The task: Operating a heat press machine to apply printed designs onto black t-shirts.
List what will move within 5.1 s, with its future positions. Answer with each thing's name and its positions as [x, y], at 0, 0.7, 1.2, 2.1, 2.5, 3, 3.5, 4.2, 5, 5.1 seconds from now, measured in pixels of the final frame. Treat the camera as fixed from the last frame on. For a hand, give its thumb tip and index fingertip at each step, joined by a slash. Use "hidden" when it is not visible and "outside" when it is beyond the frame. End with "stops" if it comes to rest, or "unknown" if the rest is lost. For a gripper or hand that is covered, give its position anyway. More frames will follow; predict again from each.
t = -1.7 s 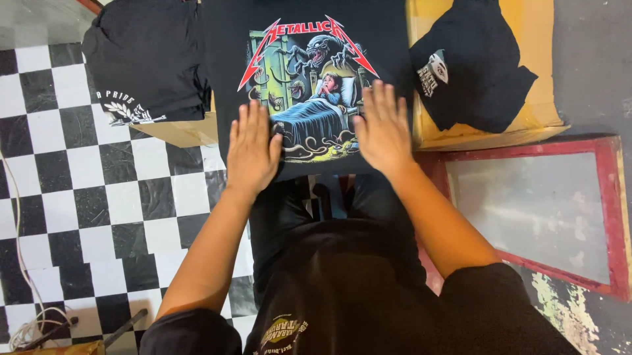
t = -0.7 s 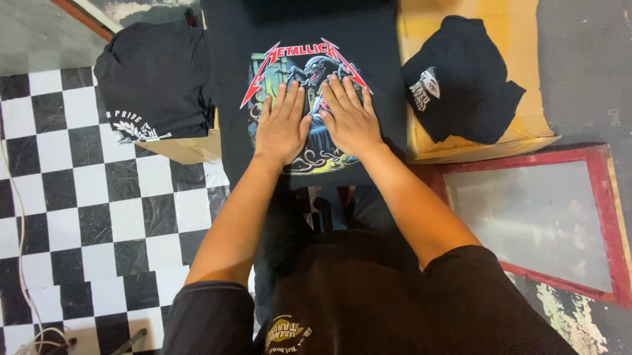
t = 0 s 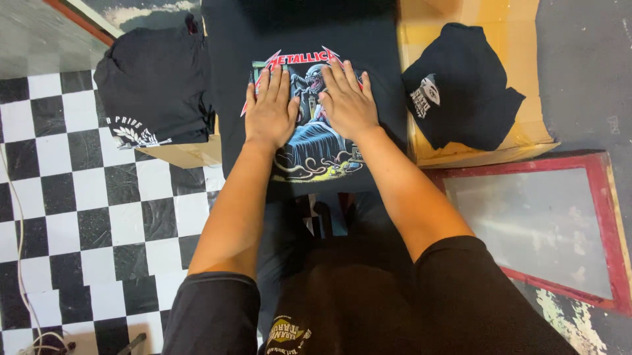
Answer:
black Metallica t-shirt: [307, 104] [307, 104] [307, 104] [309, 104] [311, 104] [304, 54] [309, 73] stops
left hand: [297, 97]/[284, 69] [302, 127]/[286, 98] [292, 134]/[271, 105] [263, 202]/[238, 172] [251, 197]/[232, 176] [241, 137]/[219, 113] [239, 152]/[213, 132] [171, 117]/[143, 96] [221, 162]/[218, 161] [221, 166]/[221, 157]
right hand: [323, 93]/[326, 66] [326, 128]/[334, 96] [338, 128]/[354, 97] [387, 182]/[399, 148] [399, 180]/[408, 159] [388, 120]/[400, 94] [396, 134]/[412, 112] [449, 88]/[482, 54] [412, 135]/[417, 130] [414, 136]/[420, 133]

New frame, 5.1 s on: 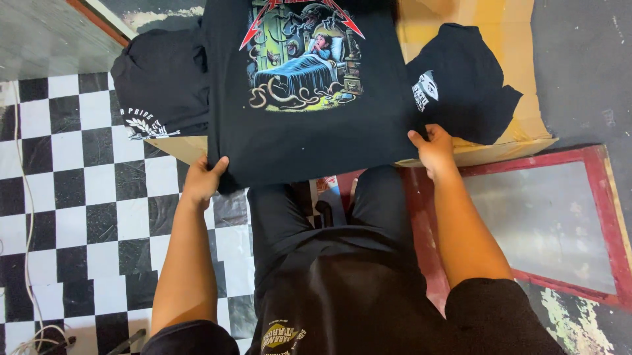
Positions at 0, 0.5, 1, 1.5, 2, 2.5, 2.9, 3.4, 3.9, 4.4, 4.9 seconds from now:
black Metallica t-shirt: [306, 69] [302, 52] [300, 55] [296, 43] [298, 55] outside stops
black heat press upper plate with lever handle: hidden hidden hidden hidden outside outside outside outside [308, 12] [297, 8] [302, 55]
left hand: [225, 156]/[225, 149] [236, 116]/[221, 112] [237, 123]/[223, 123] [237, 113]/[217, 99] [302, 108]/[293, 82] [303, 78]/[298, 56] outside unknown
right hand: [410, 132]/[416, 129] [383, 104]/[398, 97] [382, 104]/[392, 98] [376, 98]/[396, 74] [308, 115]/[313, 88] [317, 78]/[315, 51] outside unknown

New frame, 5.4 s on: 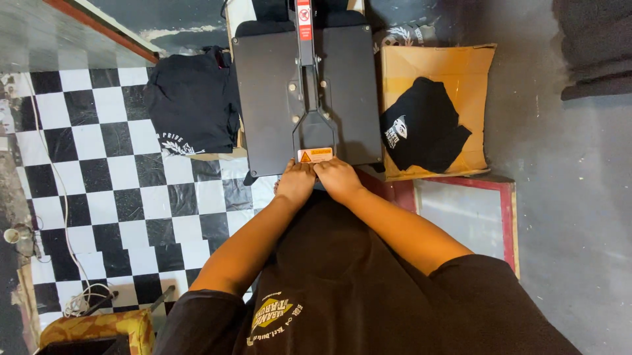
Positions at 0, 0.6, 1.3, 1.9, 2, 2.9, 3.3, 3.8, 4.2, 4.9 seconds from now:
black heat press upper plate with lever handle: [309, 99] [309, 104] [308, 107] [311, 110] [314, 110] [310, 91] [302, 106] [306, 95] [304, 90] [291, 62]
left hand: [311, 175]/[308, 169] [310, 179]/[309, 174] [308, 180]/[309, 176] [305, 179]/[309, 170] [306, 179]/[310, 168] [313, 176]/[311, 152] [295, 70]/[259, 41] outside outside [287, 170]/[288, 156]
right hand: [320, 174]/[320, 172] [322, 177]/[320, 173] [322, 178]/[319, 175] [323, 180]/[316, 172] [325, 180]/[320, 173] [329, 174]/[326, 157] [305, 64]/[314, 23] outside outside [321, 167]/[319, 159]

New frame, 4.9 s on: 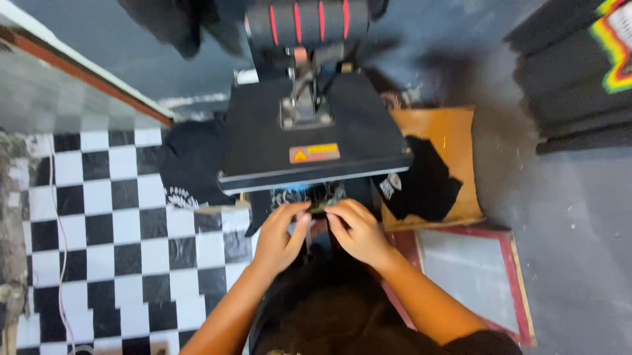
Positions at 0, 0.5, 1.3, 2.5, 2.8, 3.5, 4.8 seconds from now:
black Metallica t-shirt: [310, 199] [306, 182] [305, 175] [306, 201] [307, 207] [309, 212] [309, 212]
left hand: [303, 217]/[304, 204] [301, 209]/[296, 189] [252, 226]/[240, 215] [251, 256]/[245, 251] [254, 253]/[237, 244] [312, 235]/[302, 211] [308, 239]/[299, 214]
right hand: [334, 215]/[333, 207] [315, 210]/[316, 189] [372, 212]/[383, 201] [371, 244]/[376, 238] [367, 244]/[382, 230] [317, 237]/[327, 213] [333, 235]/[325, 209]

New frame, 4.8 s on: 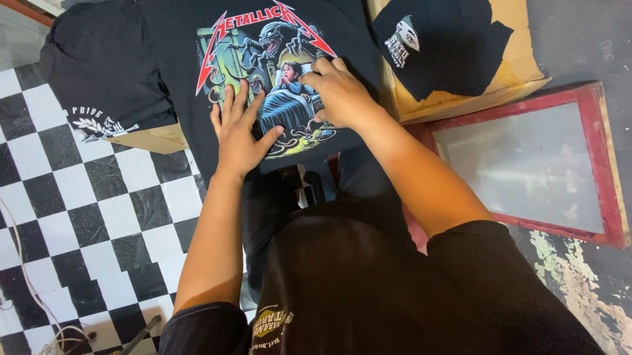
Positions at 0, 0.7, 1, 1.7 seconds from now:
left hand: [283, 132]/[263, 95] [280, 131]/[261, 94] [274, 131]/[256, 96] [260, 131]/[240, 99]
right hand: [319, 122]/[300, 81] [316, 123]/[299, 82] [317, 122]/[310, 91] [328, 105]/[335, 70]

